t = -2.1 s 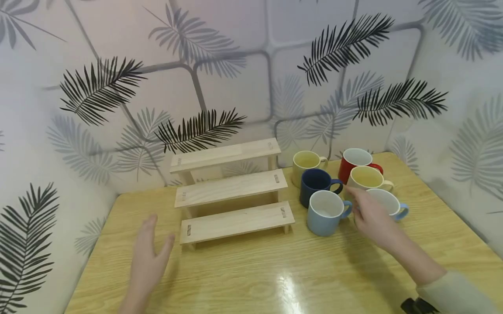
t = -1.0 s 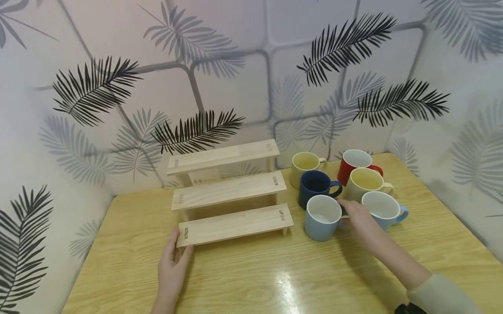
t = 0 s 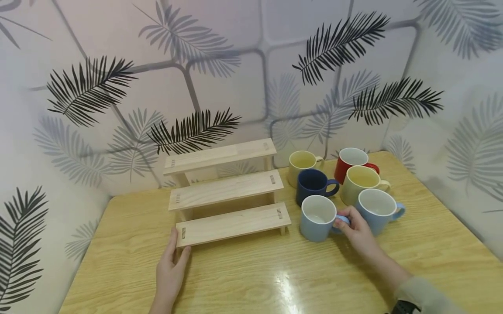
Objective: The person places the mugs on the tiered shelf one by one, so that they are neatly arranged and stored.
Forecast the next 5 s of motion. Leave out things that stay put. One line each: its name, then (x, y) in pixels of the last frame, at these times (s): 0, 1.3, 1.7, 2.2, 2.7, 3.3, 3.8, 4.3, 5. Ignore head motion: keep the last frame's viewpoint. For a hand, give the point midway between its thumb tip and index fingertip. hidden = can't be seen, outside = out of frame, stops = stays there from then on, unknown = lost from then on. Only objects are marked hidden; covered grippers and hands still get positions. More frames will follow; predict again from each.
light blue mug: (317, 219) (287, 188) (253, 172) (212, 151) (185, 146) stops
right hand: (331, 214) (304, 177) (272, 161) (232, 142) (206, 136) (202, 136) (204, 137) (234, 153) (288, 195)

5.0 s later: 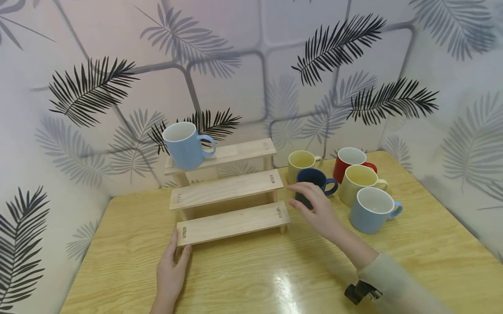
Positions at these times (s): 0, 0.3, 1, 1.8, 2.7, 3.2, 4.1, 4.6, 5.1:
light blue mug: (371, 210) (371, 210) (371, 210) (371, 211) (367, 210) (356, 203) (291, 162) (263, 141) (249, 134)
right hand: (287, 193) (310, 200) (377, 191) (380, 196) (381, 202) (371, 193) (309, 154) (280, 133) (264, 127)

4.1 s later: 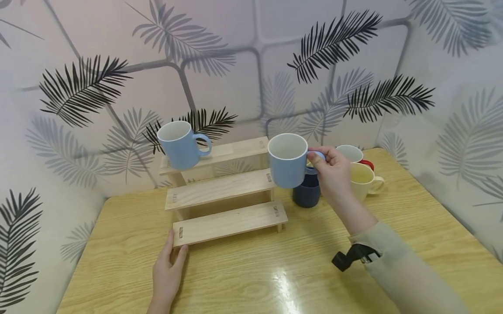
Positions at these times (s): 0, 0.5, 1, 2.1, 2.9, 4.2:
light blue mug: (288, 160) (259, 139) (246, 133) stops
right hand: (305, 152) (276, 131) (260, 125) (261, 125) (279, 145) (319, 178)

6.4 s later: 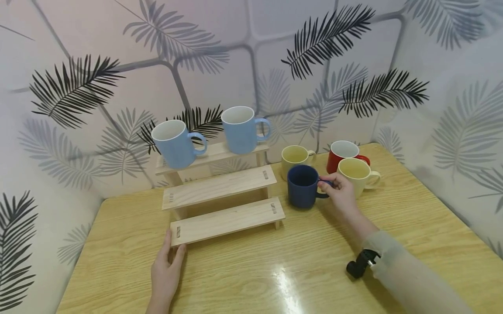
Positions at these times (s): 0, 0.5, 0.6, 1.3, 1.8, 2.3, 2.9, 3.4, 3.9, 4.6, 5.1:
dark blue mug: (303, 187) (299, 178) (296, 177) (248, 176) (209, 178) (187, 182) stops
right hand: (314, 179) (314, 169) (311, 168) (267, 165) (230, 167) (209, 170) (202, 170) (204, 170) (205, 171) (230, 179) (259, 185)

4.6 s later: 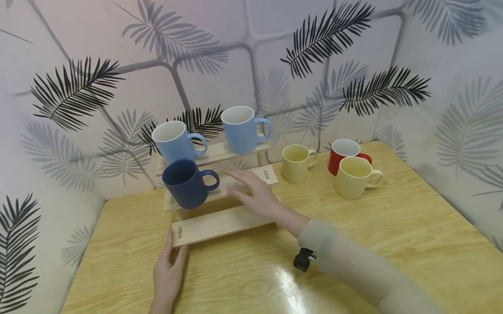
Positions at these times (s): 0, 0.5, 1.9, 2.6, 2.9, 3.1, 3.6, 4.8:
right hand: (230, 179) (260, 185) (341, 171) (360, 167) (359, 171) (359, 171) (363, 176) (354, 174)

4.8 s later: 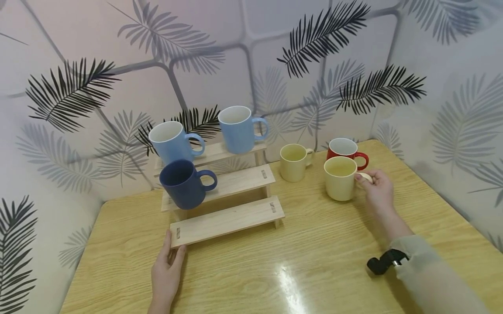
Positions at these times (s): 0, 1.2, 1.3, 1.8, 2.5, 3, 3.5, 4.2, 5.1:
pale yellow mug: (340, 179) (279, 166) (272, 165) (249, 166) stops
right hand: (351, 173) (296, 160) (289, 160) (267, 159) (264, 160) (263, 159) (291, 152) (304, 150) (305, 158)

